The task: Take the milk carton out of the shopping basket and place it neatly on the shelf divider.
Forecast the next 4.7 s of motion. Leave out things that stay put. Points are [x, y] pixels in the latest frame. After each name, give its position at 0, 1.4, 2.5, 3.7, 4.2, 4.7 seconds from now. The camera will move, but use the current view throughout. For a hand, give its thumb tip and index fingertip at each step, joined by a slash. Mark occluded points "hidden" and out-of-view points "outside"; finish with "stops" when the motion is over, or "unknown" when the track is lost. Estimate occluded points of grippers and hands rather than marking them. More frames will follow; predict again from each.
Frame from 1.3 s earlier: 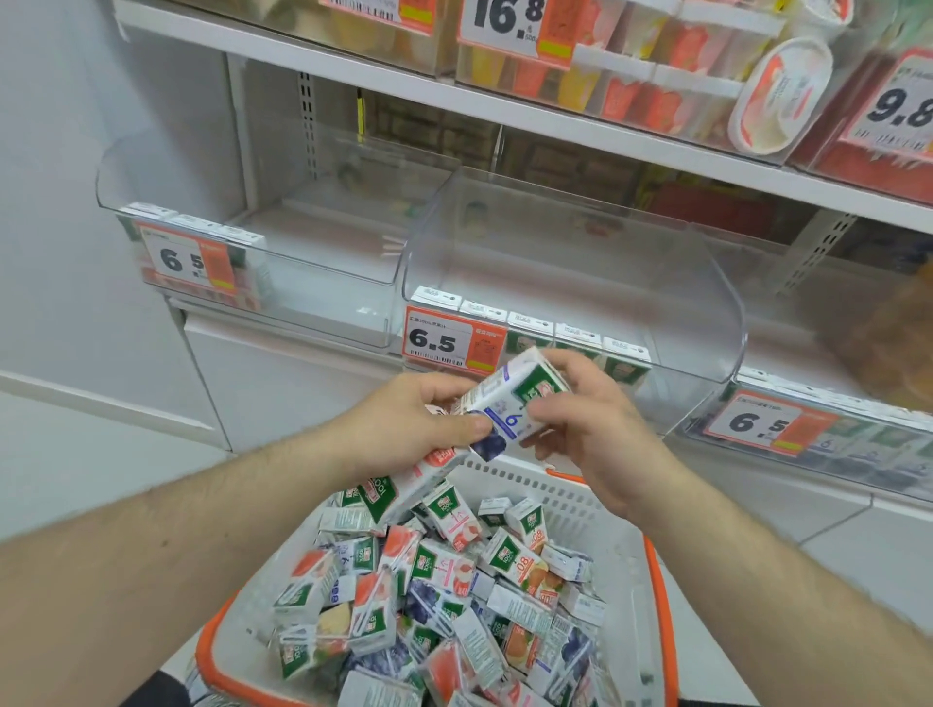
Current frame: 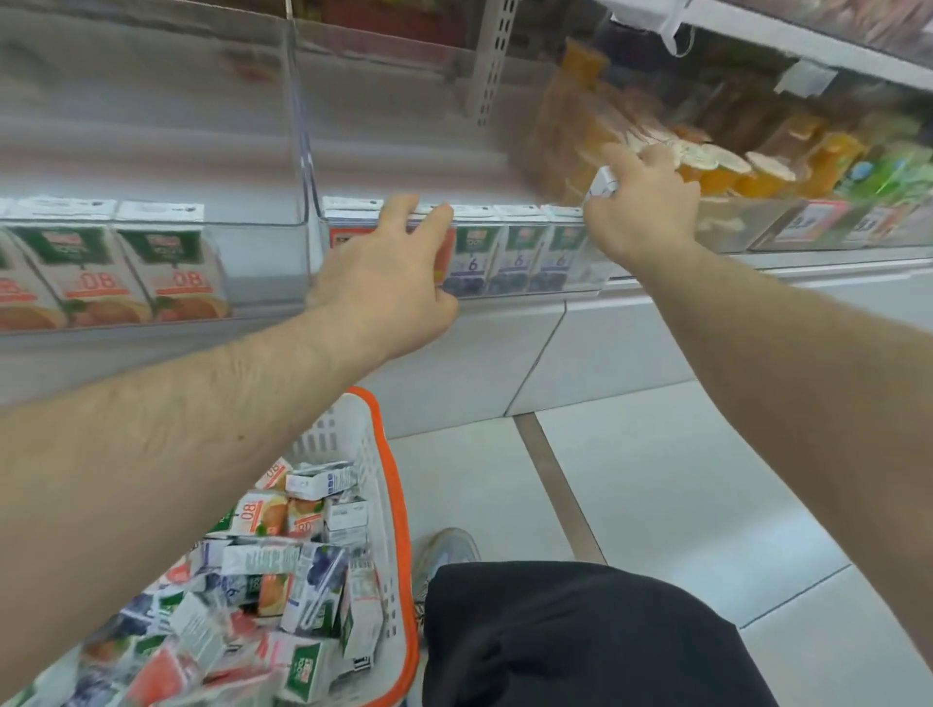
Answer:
purple grape drink carton: [602, 187] [579, 270] hidden hidden hidden hidden
pink peach drink carton: hidden [283, 391] outside outside outside outside
left hand: [442, 282]/[440, 200] [233, 245]/[307, 297] outside outside outside outside/[82, 603]
right hand: [599, 193]/[603, 154] [277, 313]/[297, 337] outside outside outside [150, 607]/[180, 575]

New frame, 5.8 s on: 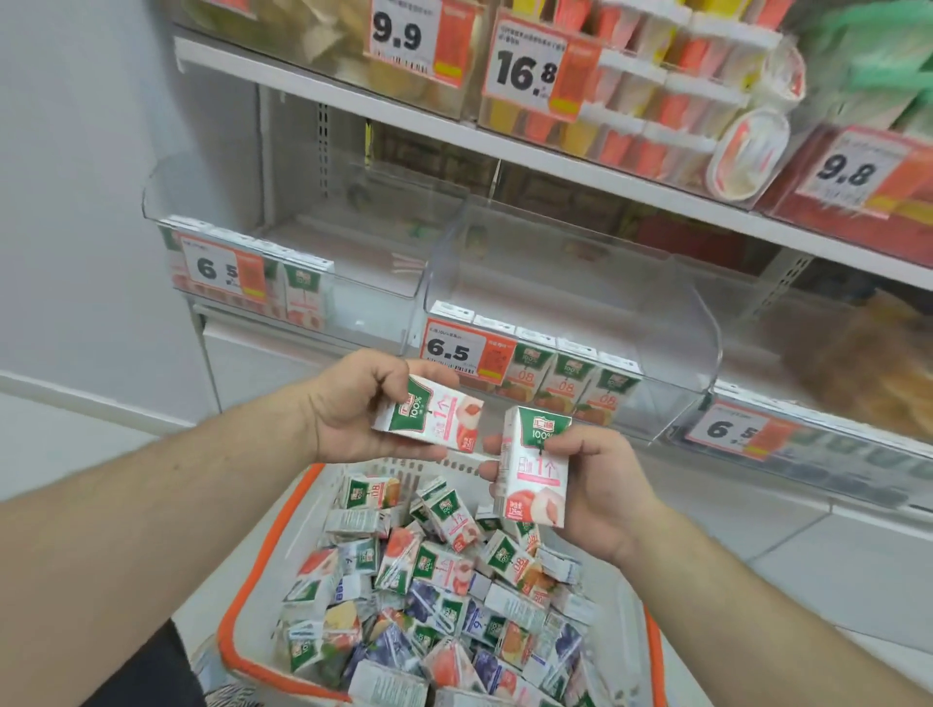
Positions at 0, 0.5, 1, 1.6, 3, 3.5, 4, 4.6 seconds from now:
pink peach drink carton: [534, 466] [459, 416] [335, 201] [349, 290] stops
pink peach drink carton: [430, 413] [365, 341] [275, 320] [284, 312] [379, 293] [386, 240] [402, 255] [405, 305]
left hand: [401, 413]/[456, 392] [362, 317]/[355, 322] [282, 276]/[290, 286] [290, 272]/[299, 276] [394, 324]/[372, 272] [352, 311]/[310, 281] [378, 325]/[326, 280] [383, 334]/[328, 285]
right hand: [542, 452]/[495, 450] [471, 393]/[436, 379] [324, 186]/[332, 167] [361, 270]/[359, 276] [365, 278]/[365, 267] [388, 225]/[391, 225] [405, 247]/[396, 240] [401, 298]/[382, 273]

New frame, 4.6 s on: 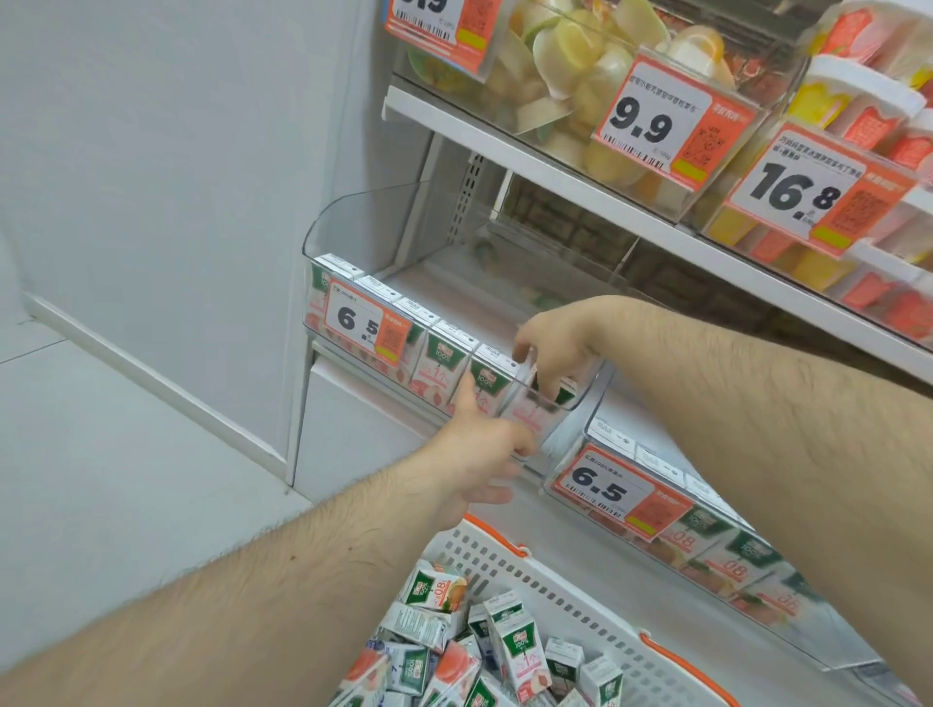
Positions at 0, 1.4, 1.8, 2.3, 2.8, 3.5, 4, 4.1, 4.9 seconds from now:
pink peach drink carton: [542, 404] [524, 416] stops
pink peach drink carton: hidden outside outside outside outside outside [679, 589] [655, 569] [659, 490]
purple grape drink carton: hidden outside outside outside outside outside [520, 671] [500, 647] [506, 621]
left hand: [529, 449]/[469, 367] [511, 627]/[499, 561] outside/[474, 682] outside outside [551, 690]/[569, 691] [653, 659]/[652, 603] [608, 621]/[624, 579] [607, 509]/[611, 519]
right hand: [546, 400]/[521, 358] [559, 482]/[535, 465] [551, 696]/[522, 692] outside outside outside/[616, 675] [637, 605]/[652, 560] [630, 583]/[642, 541] [688, 524]/[610, 420]

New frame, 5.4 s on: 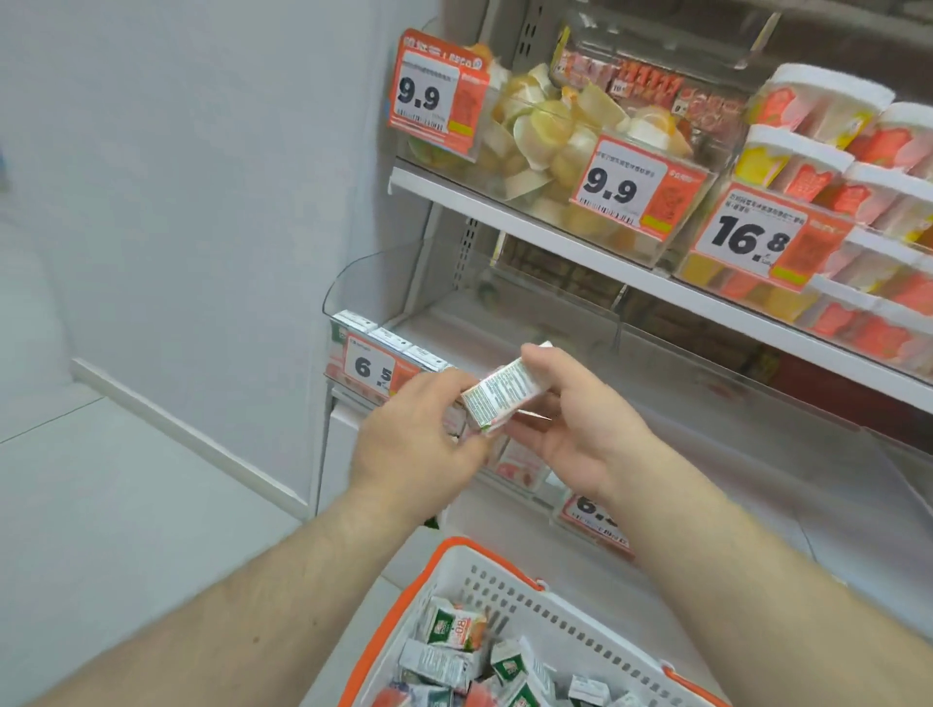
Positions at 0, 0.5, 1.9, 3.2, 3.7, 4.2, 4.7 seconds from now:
pink peach drink carton: [507, 389] [460, 299] [365, 313] [419, 347] stops
purple grape drink carton: [444, 541] [398, 477] [419, 475] [701, 592] outside outside [907, 604]
left hand: [489, 425]/[483, 386] [417, 371]/[368, 352] [426, 359]/[367, 341] [696, 651]/[724, 612] outside outside/[910, 645] outside/[918, 640]
right hand: [514, 355]/[505, 374] [483, 313]/[466, 276] [370, 311]/[383, 341] [739, 603]/[727, 563] outside outside outside

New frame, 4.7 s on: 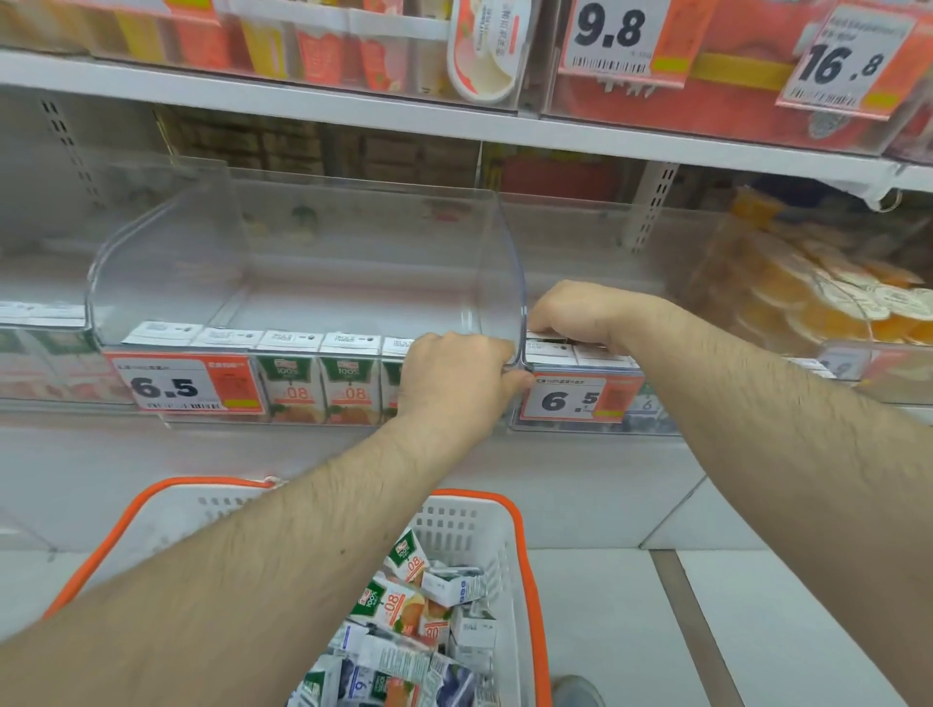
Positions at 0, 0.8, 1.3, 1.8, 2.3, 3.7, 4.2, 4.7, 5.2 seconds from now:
pink peach drink carton: hidden hidden hidden hidden hidden [166, 483] outside outside outside
purple grape drink carton: hidden hidden hidden hidden [296, 652] [39, 498] outside outside outside
left hand: [534, 355]/[500, 365] [327, 498]/[346, 473] [288, 688]/[297, 658] outside/[311, 640] [305, 705]/[308, 608] [91, 507]/[88, 474] outside outside outside
right hand: [540, 331]/[555, 322] [389, 437]/[395, 445] [412, 647]/[434, 638] [386, 684]/[431, 622] [368, 665]/[403, 606] [167, 425]/[130, 439] outside outside outside

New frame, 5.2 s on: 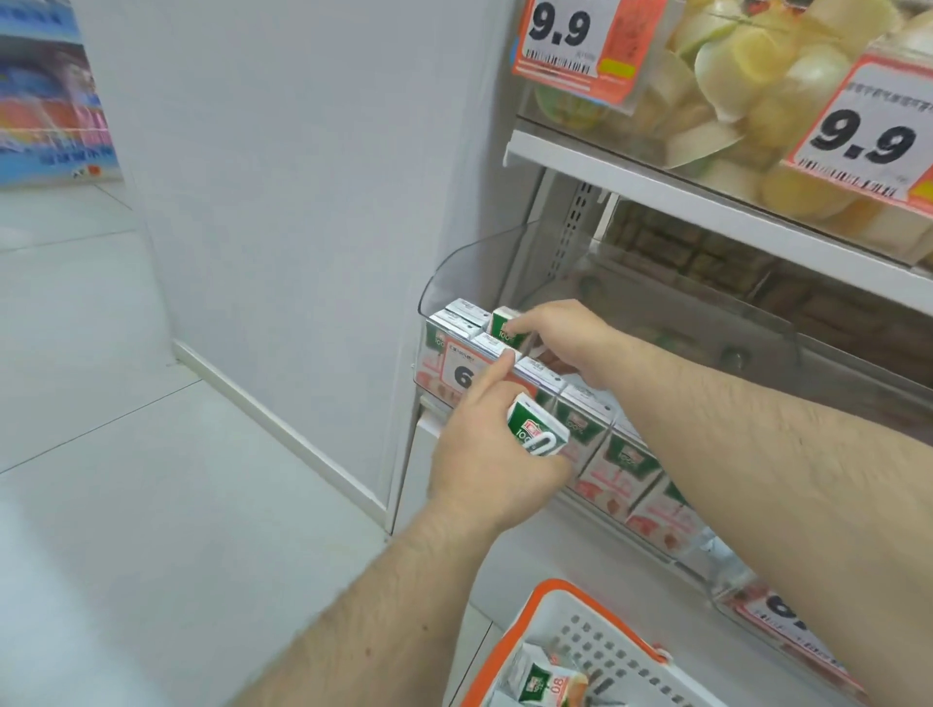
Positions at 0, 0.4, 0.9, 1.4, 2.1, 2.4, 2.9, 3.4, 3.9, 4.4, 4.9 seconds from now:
purple grape drink carton: [536, 427] [539, 420] [566, 481] [839, 674] outside outside outside outside outside outside hidden
left hand: [572, 457]/[562, 396] [580, 452]/[567, 394] [604, 481]/[604, 416] [894, 614]/outside outside outside outside outside outside outside outside
right hand: [505, 322]/[510, 340] [506, 331]/[509, 360] [591, 320]/[567, 340] outside/[896, 650] outside outside outside outside outside outside outside

